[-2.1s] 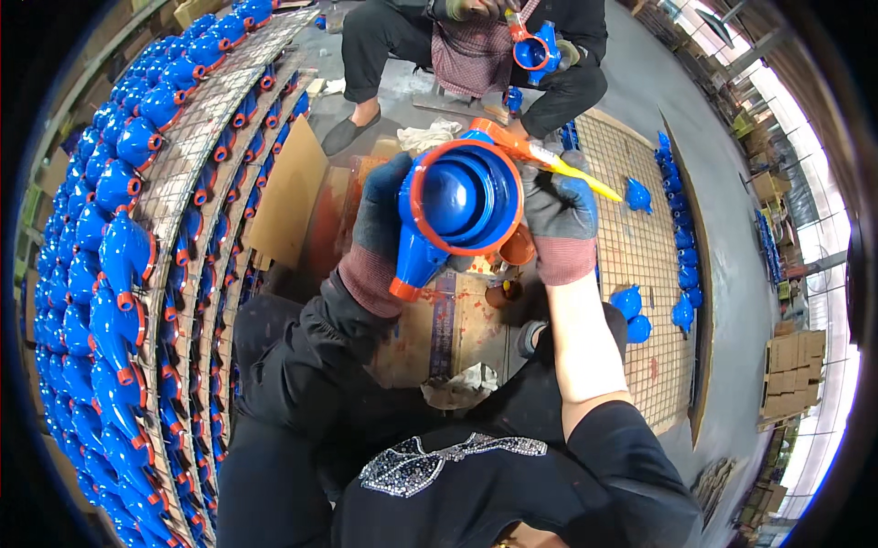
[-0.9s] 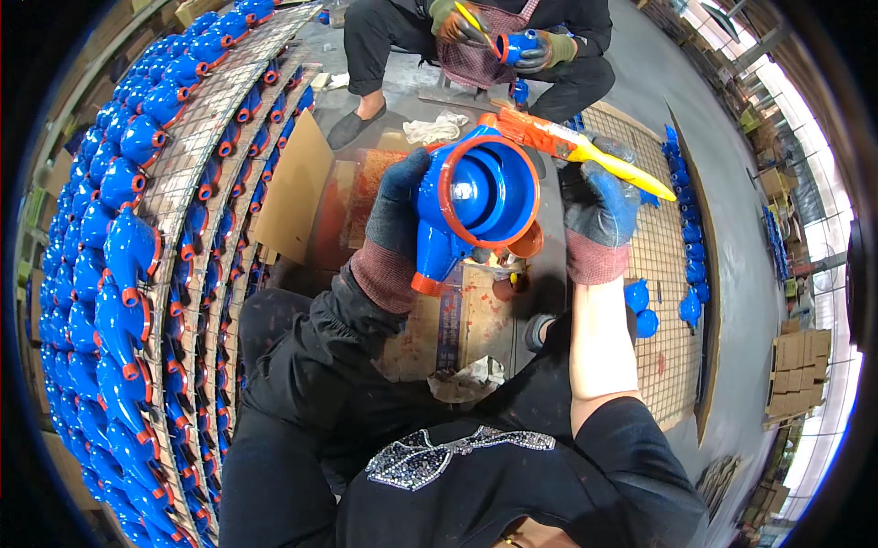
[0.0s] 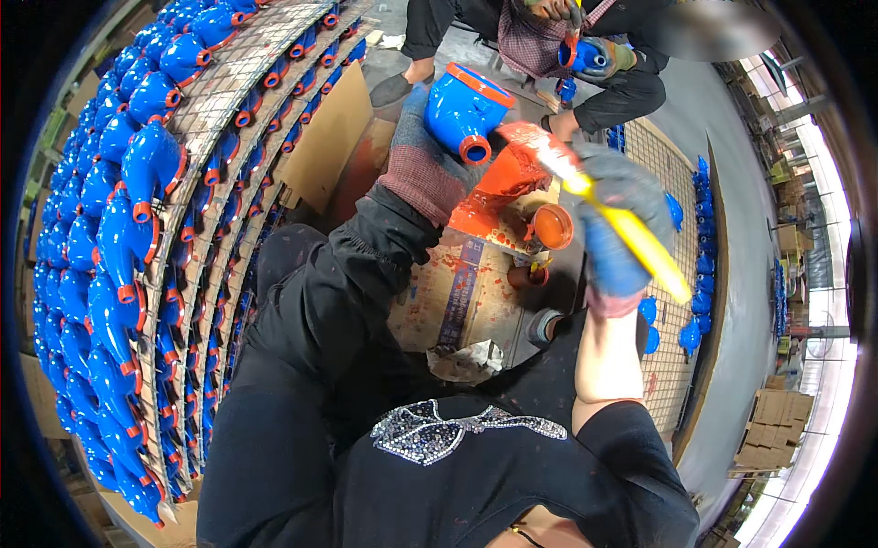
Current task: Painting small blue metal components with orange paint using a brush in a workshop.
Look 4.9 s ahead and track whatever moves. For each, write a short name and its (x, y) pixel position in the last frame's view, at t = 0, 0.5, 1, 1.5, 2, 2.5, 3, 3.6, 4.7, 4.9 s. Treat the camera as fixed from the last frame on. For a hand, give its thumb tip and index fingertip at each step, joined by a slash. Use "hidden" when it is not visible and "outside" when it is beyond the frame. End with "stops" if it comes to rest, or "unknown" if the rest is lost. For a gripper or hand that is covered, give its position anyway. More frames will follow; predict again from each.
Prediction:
yellow-handled paintbrush: (593, 196) (544, 253) (559, 245) (564, 249) (559, 249) (552, 228) (676, 289) (656, 350) (626, 366) (640, 368)
blue metal valve housing: (465, 110) (433, 82) (229, 66) (194, 98) (199, 96) hidden hidden hidden hidden hidden
blue metal valve housing: (650, 340) (650, 340) (650, 340) (650, 340) (650, 340) (650, 340) (650, 340) (650, 340) (631, 347) (626, 367)
left hand: (426, 83)/(469, 80) (389, 58)/(429, 55) (250, 66)/(213, 46) (214, 86)/(181, 77) (218, 80)/(183, 77) (205, 80)/(177, 62) (489, 139)/(491, 118) (569, 203)/(577, 199) (567, 208)/(577, 202) (566, 213)/(574, 206)
right hand: (576, 210)/(589, 198) (533, 256)/(530, 238) (557, 254)/(557, 231) (563, 250)/(563, 231) (557, 249)/(552, 232) (555, 239)/(557, 221) (673, 285)/(694, 264) (650, 336)/(654, 336) (624, 358)/(621, 355) (640, 365)/(635, 361)

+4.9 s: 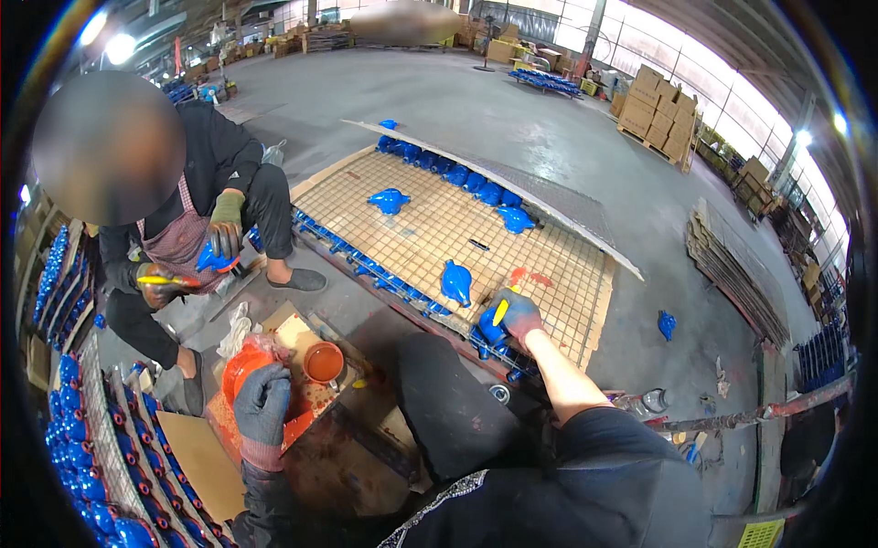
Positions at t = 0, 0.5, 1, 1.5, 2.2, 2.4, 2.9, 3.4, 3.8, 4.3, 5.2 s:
yellow-handled paintbrush: (505, 304) (403, 291) (216, 324) (253, 377) (228, 319) (234, 320) (235, 330) (237, 350) (247, 328) (238, 330) (238, 372)
blue metal valve housing: (494, 323) (356, 367) (195, 416) (141, 438) (191, 407) (219, 396) (200, 397) (200, 420) (210, 428) (245, 409) (207, 417)
left hand: (281, 385)/(281, 372) (315, 405)/(294, 374) (157, 427)/(176, 381) (110, 448)/(116, 403) (219, 407)/(173, 398) (251, 408)/(198, 387) (233, 401)/(178, 385) (169, 431)/(195, 394) (177, 436)/(198, 395) (269, 430)/(231, 396) (196, 415)/(199, 395)
right hand: (502, 304)/(496, 307) (386, 337)/(388, 323) (211, 342)/(200, 330) (260, 393)/(253, 385) (226, 334)/(219, 310) (230, 337)/(223, 309) (235, 346)/(226, 318) (251, 359)/(239, 334) (253, 335)/(242, 316) (234, 349)/(230, 334) (244, 386)/(231, 372)

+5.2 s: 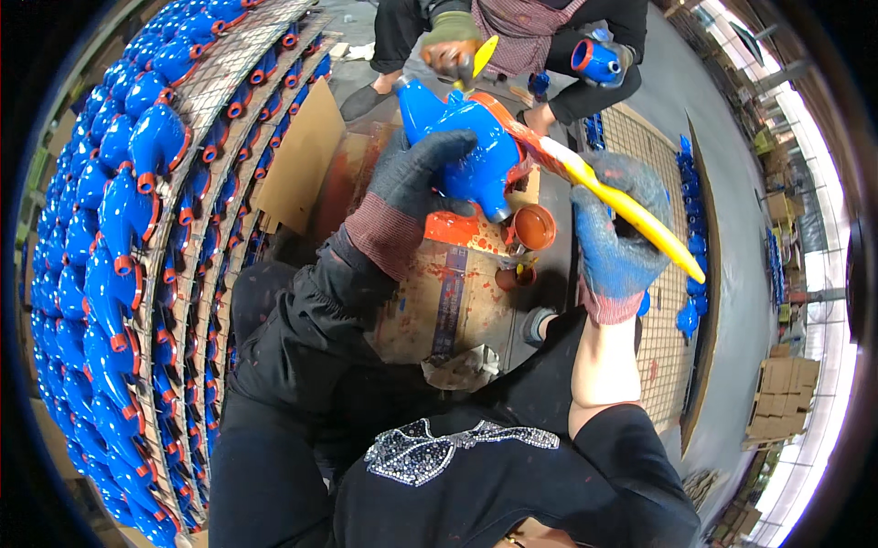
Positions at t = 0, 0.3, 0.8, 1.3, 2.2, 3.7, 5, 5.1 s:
yellow-handled paintbrush: (593, 184) (580, 178) (599, 152) (587, 161) (571, 162) (600, 170) (594, 165) (589, 179)
blue metal valve housing: (466, 148) (439, 138) (432, 142) (489, 173) (466, 183) (492, 195) (425, 134) (415, 131)
left hand: (467, 134)/(465, 121) (396, 103)/(455, 102) (399, 103)/(444, 99) (477, 208)/(476, 145) (410, 143)/(493, 152) (511, 199)/(496, 157) (374, 103)/(436, 106) (368, 99)/(419, 96)
right hand: (572, 194)/(591, 174) (566, 199)/(596, 182) (596, 172)/(614, 147) (564, 167)/(578, 142) (567, 179)/(577, 154) (589, 179)/(600, 157) (595, 180)/(600, 155) (581, 195)/(595, 169)

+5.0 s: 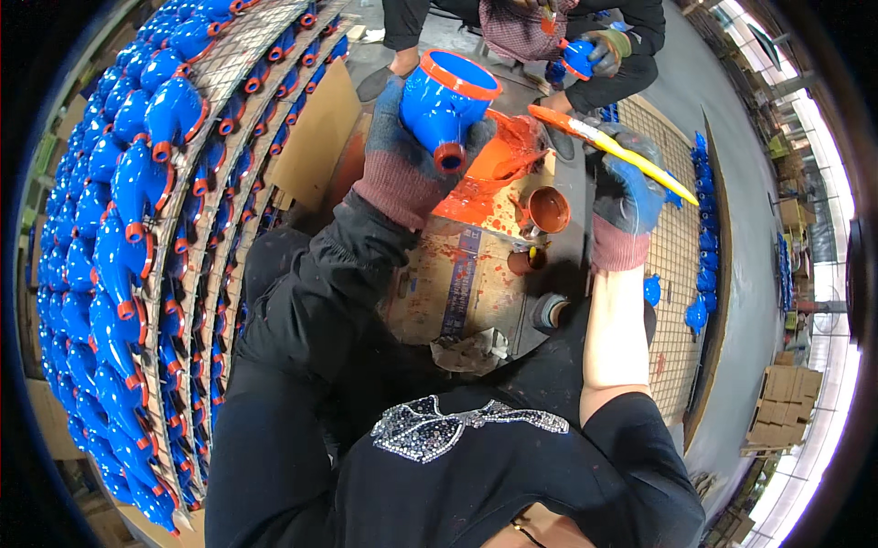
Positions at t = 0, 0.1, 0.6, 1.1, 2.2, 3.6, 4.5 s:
yellow-handled paintbrush: (610, 147) (606, 158) (582, 202) (608, 190) (639, 185) (691, 285) (524, 122)
blue metal valve housing: (446, 105) (435, 101) (404, 90) (227, 39) (214, 54) stops
blue metal valve housing: (652, 289) (652, 289) (652, 289) (652, 289) (652, 289) (650, 285) (429, 63)
left hand: (394, 78)/(455, 83) (389, 73)/(439, 72) (357, 68)/(395, 57) (257, 29)/(215, 18) (510, 108)/(509, 110) (546, 141)/(543, 134) (349, 30)/(440, 16)
right hand: (611, 161)/(616, 137) (597, 173)/(611, 148) (564, 182)/(569, 174) (594, 189)/(606, 168) (624, 181)/(635, 167) (676, 281)/(681, 272) (504, 134)/(509, 125)

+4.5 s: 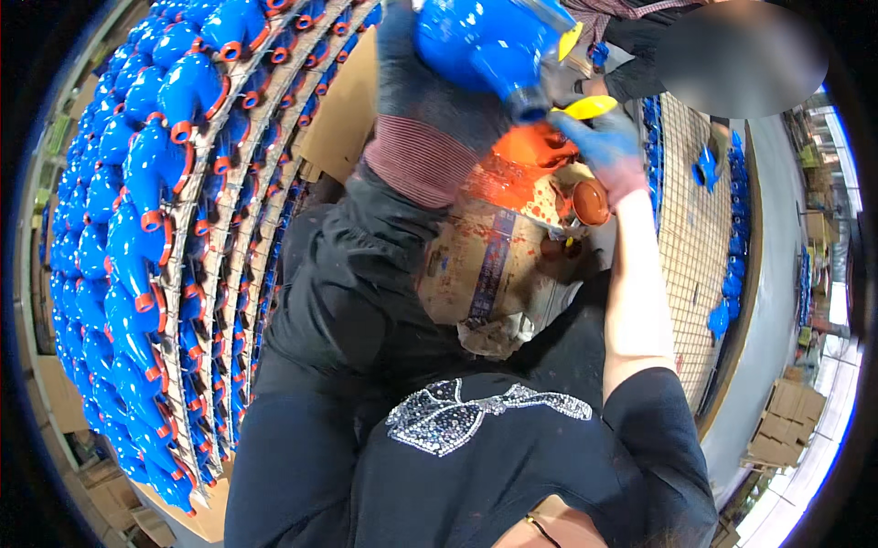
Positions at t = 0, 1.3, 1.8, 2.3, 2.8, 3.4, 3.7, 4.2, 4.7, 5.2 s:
yellow-handled paintbrush: (576, 111) (725, 154) (703, 155) (668, 136) (677, 121) (703, 167) (690, 182) (685, 151) (663, 141) (679, 135)
blue metal valve housing: (491, 44) (612, 132) (568, 93) (547, 104) (602, 160) (582, 133) (539, 100) (498, 96) (552, 135) (553, 164)
left hand: outside (588, 168)/(622, 104) (558, 66)/(569, 61) (471, 66)/(577, 79) (576, 199)/(601, 111) (558, 166)/(577, 94) (540, 100)/(535, 79) (471, 59)/(504, 59) (538, 166)/(541, 99) (522, 101)/(563, 113)
right hand: (554, 122)/(559, 111) (701, 146)/(722, 126) (690, 167)/(720, 150) (686, 169)/(694, 145) (667, 128)/(676, 104) (674, 165)/(694, 141) (658, 176)/(683, 156) (670, 156)/(697, 138) (637, 145)/(653, 118) (684, 154)/(696, 125)

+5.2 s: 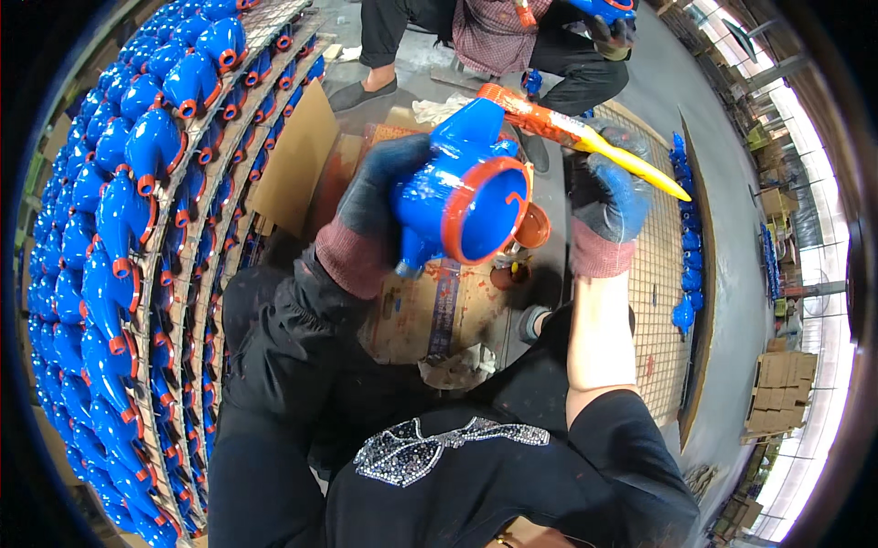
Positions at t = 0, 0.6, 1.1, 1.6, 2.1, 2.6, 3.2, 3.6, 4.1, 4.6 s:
yellow-handled paintbrush: (590, 141) (576, 138) (603, 125) (562, 152) (573, 147) (561, 146) (591, 175) (545, 196) (542, 188) (538, 192)
blue metal valve housing: (461, 189) (440, 108) (463, 193) (483, 197) (482, 194) (493, 161) (478, 78) (466, 60) outside (253, 13)
left hand: (427, 138)/(473, 143) (333, 101)/(426, 77) (452, 145)/(465, 134) (482, 210)/(462, 158) (412, 128)/(473, 133) (406, 140)/(468, 147) (360, 73)/(391, 71) (375, 56)/(382, 61) (275, 10)/outside (249, 13)/(227, 8)
right hand: (597, 157)/(606, 127) (569, 146)/(572, 123) (607, 134)/(612, 112) (544, 162)/(546, 139) (584, 170)/(588, 142) (545, 163)/(548, 151) (581, 181)/(588, 159) (535, 185)/(541, 165) (542, 209)/(539, 169) (534, 206)/(531, 169)

